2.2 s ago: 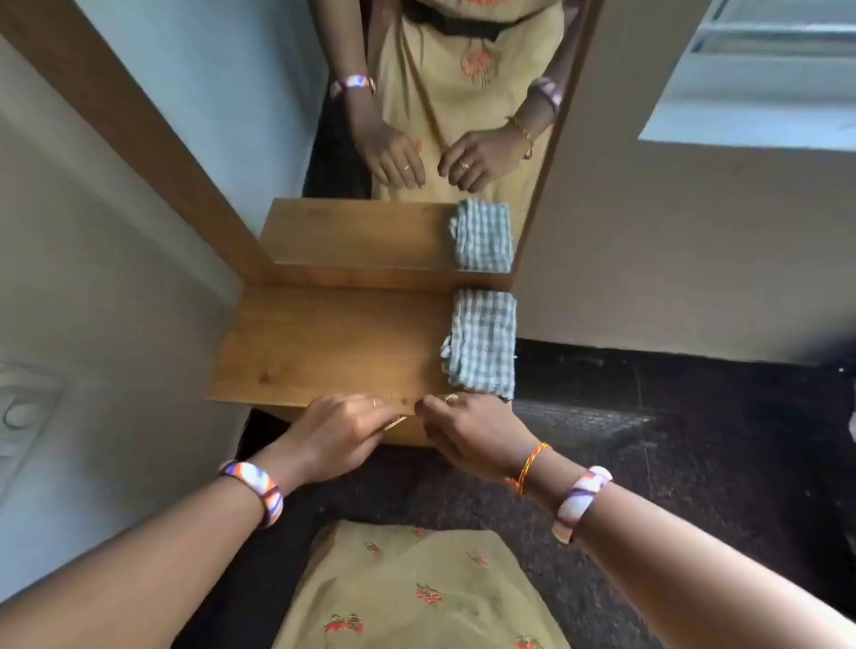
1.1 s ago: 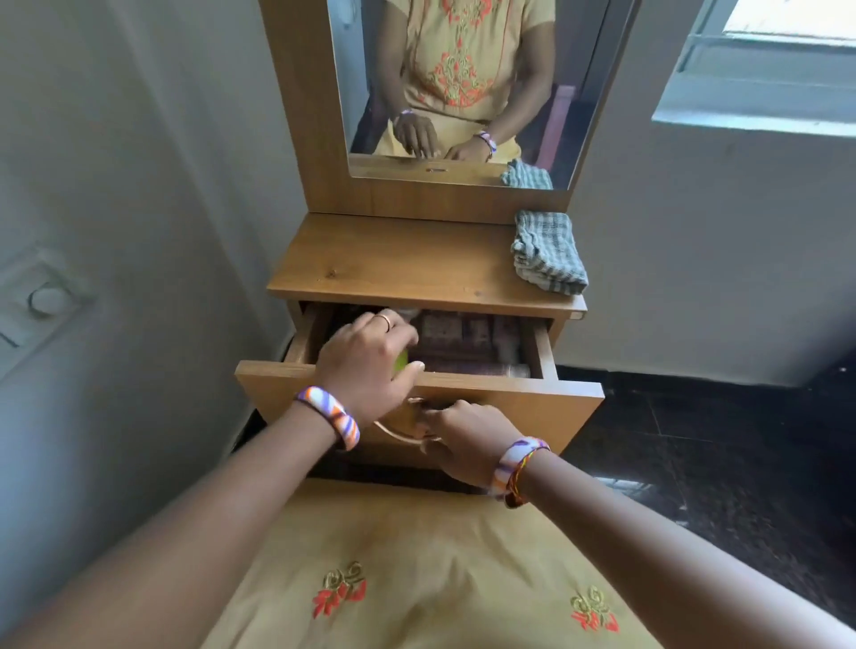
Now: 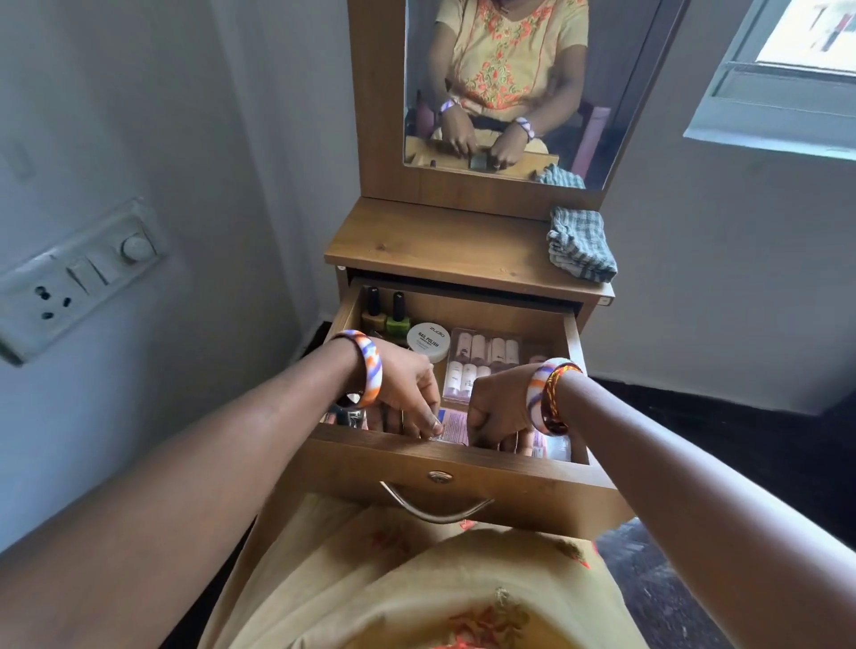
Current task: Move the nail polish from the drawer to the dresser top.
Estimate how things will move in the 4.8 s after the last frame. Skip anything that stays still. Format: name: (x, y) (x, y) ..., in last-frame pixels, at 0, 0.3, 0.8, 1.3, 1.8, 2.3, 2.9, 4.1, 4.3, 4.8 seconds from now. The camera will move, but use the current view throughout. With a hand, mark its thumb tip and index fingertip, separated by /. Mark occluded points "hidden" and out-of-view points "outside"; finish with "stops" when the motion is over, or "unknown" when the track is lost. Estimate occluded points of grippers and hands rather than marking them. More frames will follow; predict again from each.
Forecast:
orange nail polish with black cap: (373, 314) (373, 314) (373, 314) (372, 307) (359, 223) (380, 173) (379, 180) (379, 166) stops
green nail polish with black cap: (397, 318) (397, 318) (397, 318) (391, 316) (398, 214) (407, 183) stops
left hand: (441, 425)/(429, 436) (443, 374)/(439, 386) (374, 298)/(381, 275) (358, 302)/(373, 300) (369, 203)/(378, 187) (377, 159)/(384, 156) (365, 194)/(364, 184) (391, 313)/(394, 317) (380, 354)/(386, 347) (364, 349)/(381, 339)
right hand: (469, 439)/(468, 446) (467, 437)/(461, 442) (434, 307)/(404, 279) (394, 304)/(383, 293) (413, 195)/(412, 182) (412, 166)/(416, 157) (412, 206)/(416, 192) (412, 326)/(408, 324) (420, 355)/(426, 343) (428, 351)/(428, 343)

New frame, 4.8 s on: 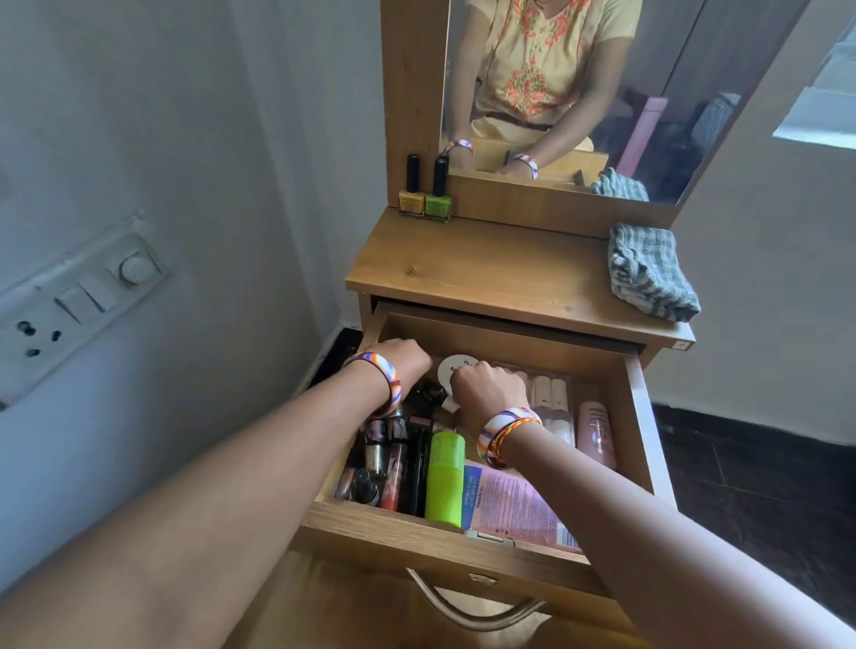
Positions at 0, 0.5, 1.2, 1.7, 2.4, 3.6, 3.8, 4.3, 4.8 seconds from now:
beige nail polish with black cap: (417, 372) (427, 364) (409, 227) (406, 204) (409, 197) (408, 188) stops
dark nail polish with white cap: (435, 396) (471, 364) (454, 244) (439, 212) (435, 200) stops
nail polish with silver cap: (397, 426) (397, 426) (397, 426) (397, 426) (397, 426) (397, 426) (397, 426) (405, 415) (414, 403)
left hand: (388, 387)/(407, 374) (410, 364)/(423, 346) (427, 239)/(395, 228) (422, 219)/(391, 199) (420, 211)/(393, 201) (410, 253)/(387, 231) (414, 294)/(413, 272) (394, 416)/(396, 405) (402, 413)/(415, 391)
right hand: (462, 396)/(461, 383) (472, 339)/(470, 342) (456, 224)/(456, 209) (440, 233)/(447, 216) (434, 219)/(456, 203) (448, 255)/(461, 241) (458, 283)/(463, 264) (422, 428)/(435, 409) (433, 423)/(439, 409)

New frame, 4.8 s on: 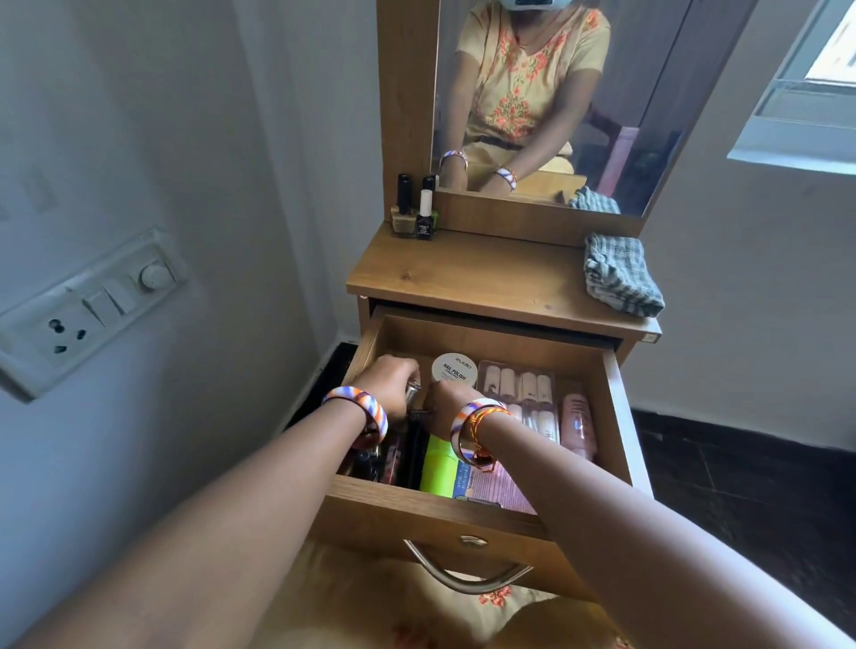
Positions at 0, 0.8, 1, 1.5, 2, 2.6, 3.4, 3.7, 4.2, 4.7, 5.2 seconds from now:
nail polish with silver cap: (409, 396) (403, 263) (404, 246) (397, 219) stops
rose-gold glitter nail polish: hidden (457, 271) (446, 255) (427, 233) (418, 222) stops
nail polish with gold cap: (373, 438) (373, 438) (373, 438) (373, 438) (373, 438) (373, 438) (373, 438) (382, 420) (397, 390) (413, 360) (442, 238)
pink lip balm with coral end: (391, 462) (391, 462) (391, 462) (391, 462) (391, 462) (391, 462) (391, 462) (391, 462) (395, 456) (430, 336) (505, 255)
left hand: (398, 405)/(410, 386) (407, 257)/(418, 249) (398, 233)/(395, 242) (407, 217)/(396, 205) (401, 234)/(384, 226) (399, 234)/(386, 226) (429, 359)/(429, 355) (364, 415)/(371, 418) (372, 414)/(376, 418) (392, 361)/(406, 343) (433, 247)/(429, 248)
right hand: (427, 415)/(432, 403) (459, 262)/(453, 268) (446, 250)/(451, 255) (423, 246)/(427, 231) (416, 240)/(422, 231) (413, 240)/(425, 230) (437, 350)/(435, 349) (394, 469)/(395, 432) (391, 435)/(402, 426) (453, 311)/(453, 317) (510, 257)/(520, 247)

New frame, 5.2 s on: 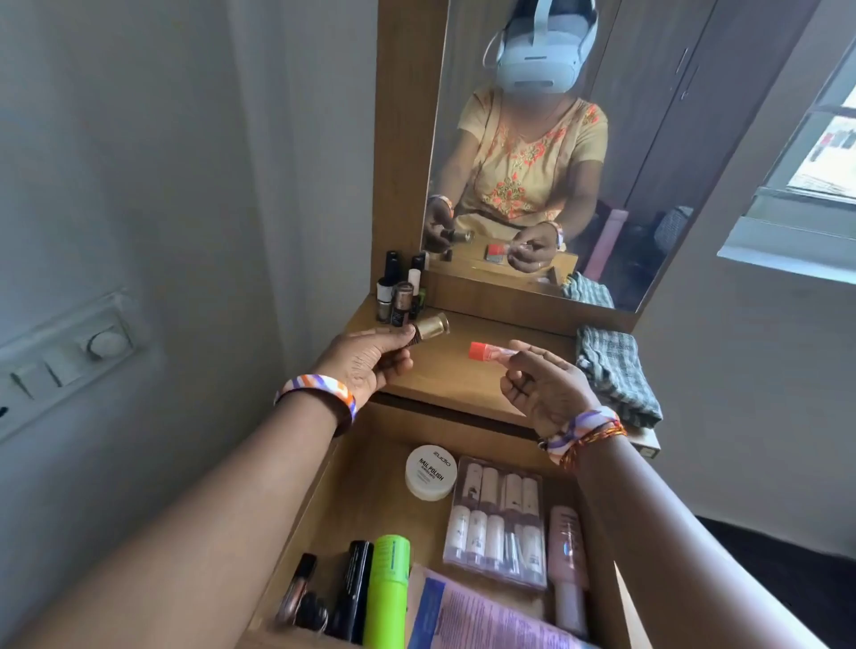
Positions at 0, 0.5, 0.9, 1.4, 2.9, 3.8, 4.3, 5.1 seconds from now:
nail polish with gold cap: (425, 329) (382, 298) (377, 317) (381, 315) (383, 305) stops
pink lip balm with coral end: (492, 353) (449, 336) (404, 331) (409, 315) (403, 305) stops
peach lip gloss with black cap: (296, 590) (296, 590) (296, 590) (296, 590) (296, 590) (296, 590) (326, 513) (375, 393)
small dark bottle with white label: (313, 614) (313, 614) (313, 614) (313, 614) (313, 614) (334, 574) (410, 546) (450, 395)
left hand: (415, 337)/(411, 338) (390, 316)/(387, 307) (378, 332)/(373, 316) (382, 323)/(368, 315) (367, 367)/(360, 351) (317, 525)/(325, 512) (336, 564)/(340, 545) (388, 393)/(389, 359)
right hand: (498, 354)/(508, 346) (438, 335)/(445, 327) (403, 324)/(404, 325) (395, 318)/(399, 315) (424, 376)/(423, 360) (337, 576)/(331, 541) (412, 531)/(406, 528) (456, 374)/(445, 364)

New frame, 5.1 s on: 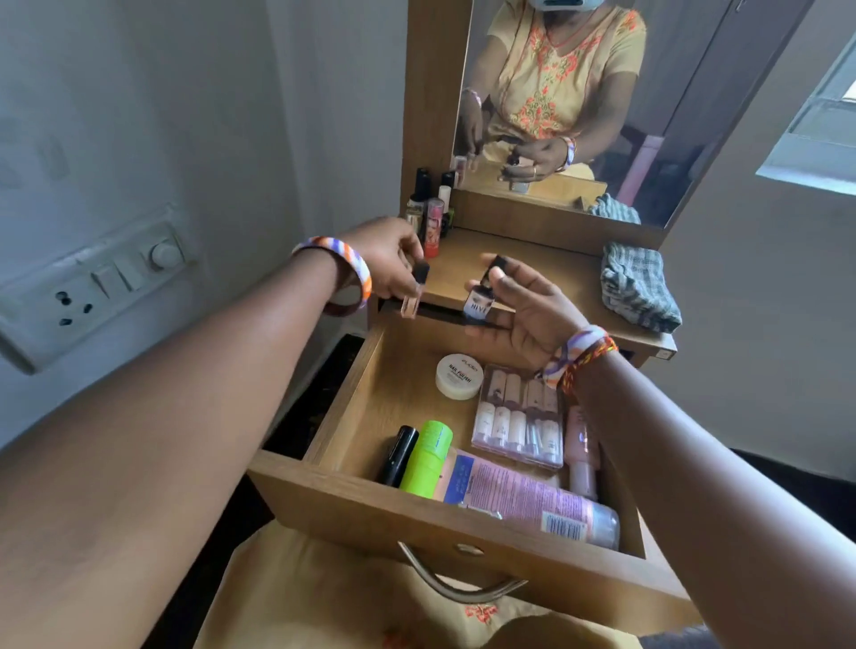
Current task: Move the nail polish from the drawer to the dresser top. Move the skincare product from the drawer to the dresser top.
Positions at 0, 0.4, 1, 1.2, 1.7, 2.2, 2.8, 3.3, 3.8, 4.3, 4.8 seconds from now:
peach lip gloss with black cap: (413, 292) (404, 240) stops
small dark bottle with white label: (483, 293) (452, 251) (429, 252) stops
black cosmetic tube: (397, 456) (397, 456) (397, 456) (397, 456) (397, 456) (397, 456) (397, 456) (397, 456) (397, 456) (395, 462) (433, 297)
lime green cosmetic bottle: (427, 460) (427, 460) (427, 460) (427, 460) (427, 460) (427, 460) (427, 460) (427, 460) (427, 460) (435, 461) (453, 403)
left hand: (424, 294)/(425, 263) (413, 245)/(405, 220) (406, 258)/(404, 239) (405, 255)/(401, 236) (408, 254)/(399, 234) (402, 254)/(396, 233) (405, 255)/(395, 231) (404, 273)/(380, 239) (420, 434)/(402, 421) (411, 457)/(399, 447) (438, 287)/(435, 289)
right hand: (488, 275)/(479, 265) (440, 246)/(444, 239) (424, 267)/(434, 246) (426, 269)/(433, 250) (421, 270)/(432, 253) (424, 266)/(434, 253) (423, 266)/(433, 252) (432, 267)/(446, 254) (442, 436)/(428, 397) (452, 477)/(428, 423) (475, 418)/(461, 391)

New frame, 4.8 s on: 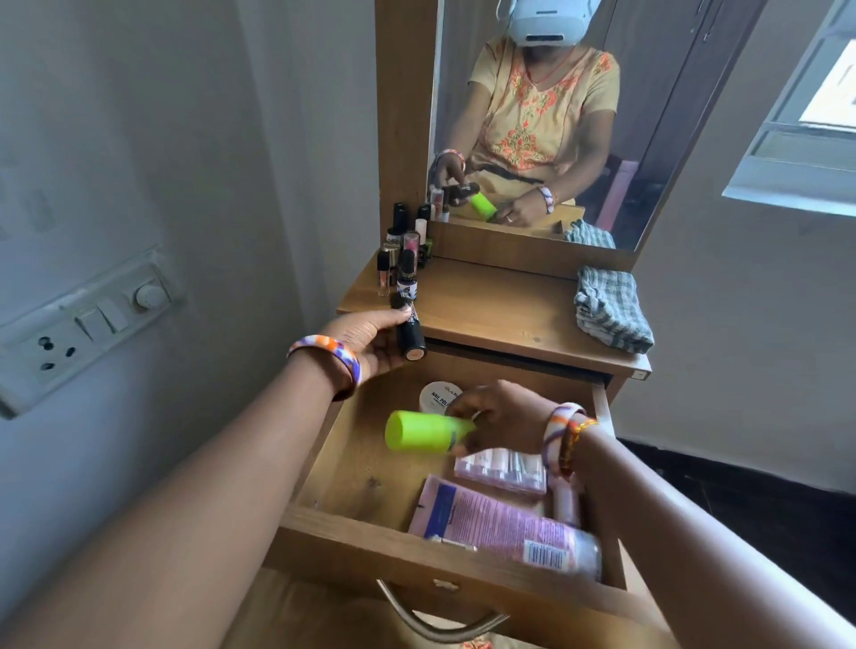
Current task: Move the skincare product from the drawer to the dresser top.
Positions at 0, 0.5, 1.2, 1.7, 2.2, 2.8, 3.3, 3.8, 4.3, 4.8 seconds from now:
black cosmetic tube: (408, 328) (461, 270) (471, 246) stops
lime green cosmetic bottle: (431, 432) (513, 264) (496, 253) (487, 244) stops
large pink skincare tube: (503, 529) (503, 529) (503, 529) (503, 529) (503, 529) (503, 529) (503, 529) (502, 525) (525, 410) (546, 321)
left hand: (413, 318)/(409, 320) (468, 275)/(456, 251) (464, 261)/(452, 234) (461, 266)/(454, 256) (461, 270)/(454, 256) (467, 323)/(473, 310) (461, 394)/(453, 360) (502, 489)/(485, 489) (521, 315)/(522, 302) (549, 368)/(525, 323)
right hand: (454, 447)/(441, 420) (504, 284)/(501, 286) (493, 269)/(504, 264) (482, 270)/(496, 267) (480, 272)/(494, 268) (501, 316)/(491, 310) (552, 384)/(534, 385) (565, 500)/(555, 468) (538, 435)/(546, 420) (532, 313)/(548, 340)

